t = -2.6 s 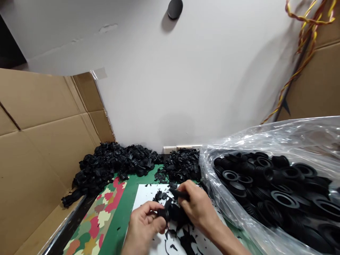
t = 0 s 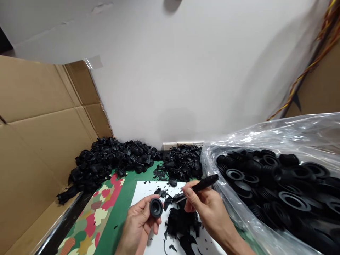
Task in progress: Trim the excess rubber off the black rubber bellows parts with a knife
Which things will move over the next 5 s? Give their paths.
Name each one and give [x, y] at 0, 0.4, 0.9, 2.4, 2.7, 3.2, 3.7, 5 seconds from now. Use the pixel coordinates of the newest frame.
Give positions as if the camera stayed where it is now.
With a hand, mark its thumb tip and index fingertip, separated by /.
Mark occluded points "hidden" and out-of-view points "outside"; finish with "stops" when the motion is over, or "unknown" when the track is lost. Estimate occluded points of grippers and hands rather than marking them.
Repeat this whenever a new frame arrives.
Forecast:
black-handled trimming knife: [198, 188] [193, 193] [190, 194] [178, 200] [179, 201] [195, 202] [190, 203] [183, 204]
black rubber bellows part: [156, 208] [155, 209] [156, 208] [163, 213] [161, 214] [159, 215] [160, 216] [162, 216]
left hand: [155, 201]/[159, 197] [155, 203]/[158, 196] [155, 202]/[158, 196] [169, 223]/[167, 204] [166, 220]/[162, 208] [162, 216]/[163, 214] [163, 216]/[165, 218] [168, 216]/[166, 209]
right hand: [185, 185]/[185, 192] [179, 191]/[180, 202] [177, 193]/[178, 207] [164, 209]/[167, 219] [164, 207]/[171, 220] [174, 206]/[171, 204] [172, 209]/[172, 206] [170, 213]/[174, 222]

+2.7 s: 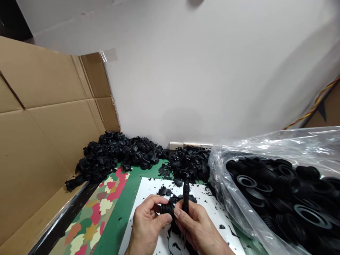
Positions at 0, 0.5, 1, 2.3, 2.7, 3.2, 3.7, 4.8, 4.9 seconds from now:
black-handled trimming knife: [186, 198] [205, 202] [199, 202] [190, 202] [201, 194] [199, 201] [212, 196] [196, 206] [196, 207]
left hand: [171, 216]/[169, 203] [167, 211]/[168, 209] [168, 212]/[170, 213] [174, 212]/[172, 205] [169, 208]/[169, 210] [169, 211]/[170, 212] [171, 212]/[173, 214] [174, 213]/[173, 211] [176, 213]/[173, 212]
right hand: [171, 203]/[177, 216] [183, 203]/[178, 200] [179, 205]/[179, 203] [176, 210]/[180, 218] [182, 199]/[183, 203] [180, 204]/[180, 203] [193, 192]/[192, 197] [177, 208]/[178, 206] [177, 210]/[178, 208]

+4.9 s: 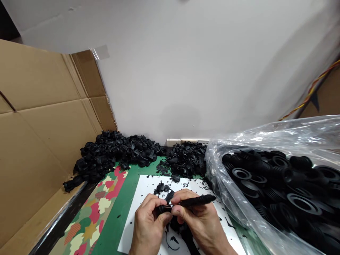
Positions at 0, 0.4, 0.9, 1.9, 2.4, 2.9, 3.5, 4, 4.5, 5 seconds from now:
black-handled trimming knife: [191, 202] [206, 194] [205, 188] [198, 199] [191, 206] [196, 205] [190, 205] [190, 213] [208, 192] [188, 195]
black rubber bellows part: [163, 209] [165, 214] [164, 209] [163, 211] [161, 212] [163, 216] [162, 214] [161, 215] [168, 215] [160, 204]
left hand: [172, 209]/[170, 208] [173, 215]/[171, 211] [169, 214]/[169, 206] [168, 214]/[169, 207] [172, 209]/[172, 209] [171, 215]/[173, 216] [176, 210]/[173, 215] [178, 215]/[173, 218] [173, 220]/[175, 212] [159, 194]/[163, 204]
right hand: [172, 206]/[174, 204] [189, 189]/[186, 193] [188, 188]/[187, 191] [179, 200]/[176, 199] [172, 209]/[172, 207] [181, 199]/[177, 202] [173, 210]/[172, 208] [170, 215]/[167, 217] [189, 190]/[187, 189] [178, 197]/[174, 197]

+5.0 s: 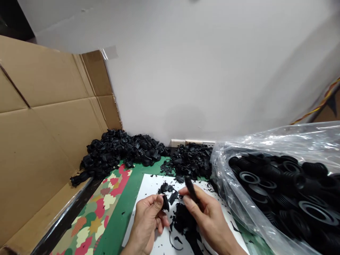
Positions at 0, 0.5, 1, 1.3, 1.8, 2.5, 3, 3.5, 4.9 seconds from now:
black-handled trimming knife: [193, 195] [192, 192] [187, 195] [187, 194] [206, 187] [201, 201] [200, 201] [216, 188] [197, 211]
black rubber bellows part: [165, 203] [175, 196] [170, 204] [168, 204] [165, 205] [165, 205] [165, 206] [167, 209] [165, 211]
left hand: [164, 192]/[167, 203] [164, 201]/[164, 197] [175, 211]/[172, 197] [174, 207]/[171, 200] [172, 205]/[168, 204] [170, 207]/[169, 209] [171, 208]/[170, 209] [174, 211]/[171, 211] [181, 213]/[175, 215]
right hand: [183, 196]/[179, 196] [180, 196]/[182, 204] [175, 202]/[180, 210] [173, 199]/[181, 211] [192, 191]/[185, 185] [181, 204]/[179, 199] [181, 203]/[180, 200] [199, 185]/[196, 185] [178, 212]/[173, 211]

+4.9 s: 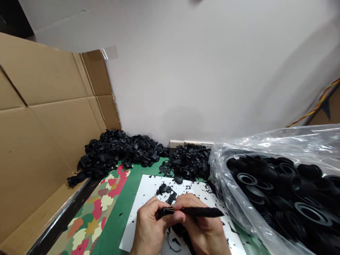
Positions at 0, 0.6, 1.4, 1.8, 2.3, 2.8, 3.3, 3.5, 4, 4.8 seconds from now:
black-handled trimming knife: [195, 212] [208, 191] [188, 196] [182, 197] [276, 181] [251, 177] [222, 173] [212, 175] [202, 191] [208, 192]
black rubber bellows part with ragged flash: [184, 223] [184, 223] [184, 223] [184, 223] [184, 223] [200, 227] [174, 193] [173, 195] [178, 202] [180, 199]
left hand: [180, 214]/[174, 216] [174, 217]/[173, 214] [175, 213]/[170, 205] [171, 209]/[166, 198] [173, 193]/[177, 193] [194, 221]/[201, 217] [165, 181]/[165, 176] [169, 185]/[168, 182] [174, 204]/[175, 194] [183, 195]/[179, 215]
right hand: [177, 213]/[172, 212] [193, 191]/[190, 195] [176, 196]/[180, 205] [176, 199]/[181, 210] [269, 185]/[270, 196] unknown

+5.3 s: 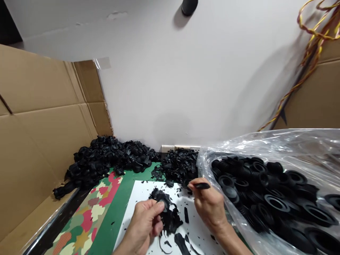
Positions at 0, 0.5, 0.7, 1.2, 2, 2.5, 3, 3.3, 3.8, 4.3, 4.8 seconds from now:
black-handled trimming knife: [200, 186] [194, 194] [189, 200] [185, 201] [178, 202] [175, 205] [170, 204] [192, 187] [183, 206] [164, 219] [169, 211]
black rubber bellows part with ragged flash: [165, 207] [162, 200] [161, 199] [153, 194] [156, 201] [158, 209] [161, 216] [164, 215] [160, 211] [160, 211] [155, 208]
left hand: [168, 199]/[159, 213] [162, 197]/[157, 208] [163, 199]/[159, 209] [158, 198]/[156, 207] [164, 200]/[166, 213] [167, 218]/[170, 206] [165, 220]/[175, 222] [172, 222]/[172, 209] [170, 220]/[166, 204] [168, 217]/[169, 209] [153, 191]/[151, 203]
right hand: [189, 186]/[185, 191] [180, 195]/[178, 194] [173, 200]/[172, 200] [178, 198]/[174, 204] [168, 198]/[166, 202] [169, 205]/[166, 210] [169, 202]/[172, 210] [186, 184]/[188, 191] [173, 199]/[169, 203] [176, 207]/[170, 209] [165, 211]/[159, 203]

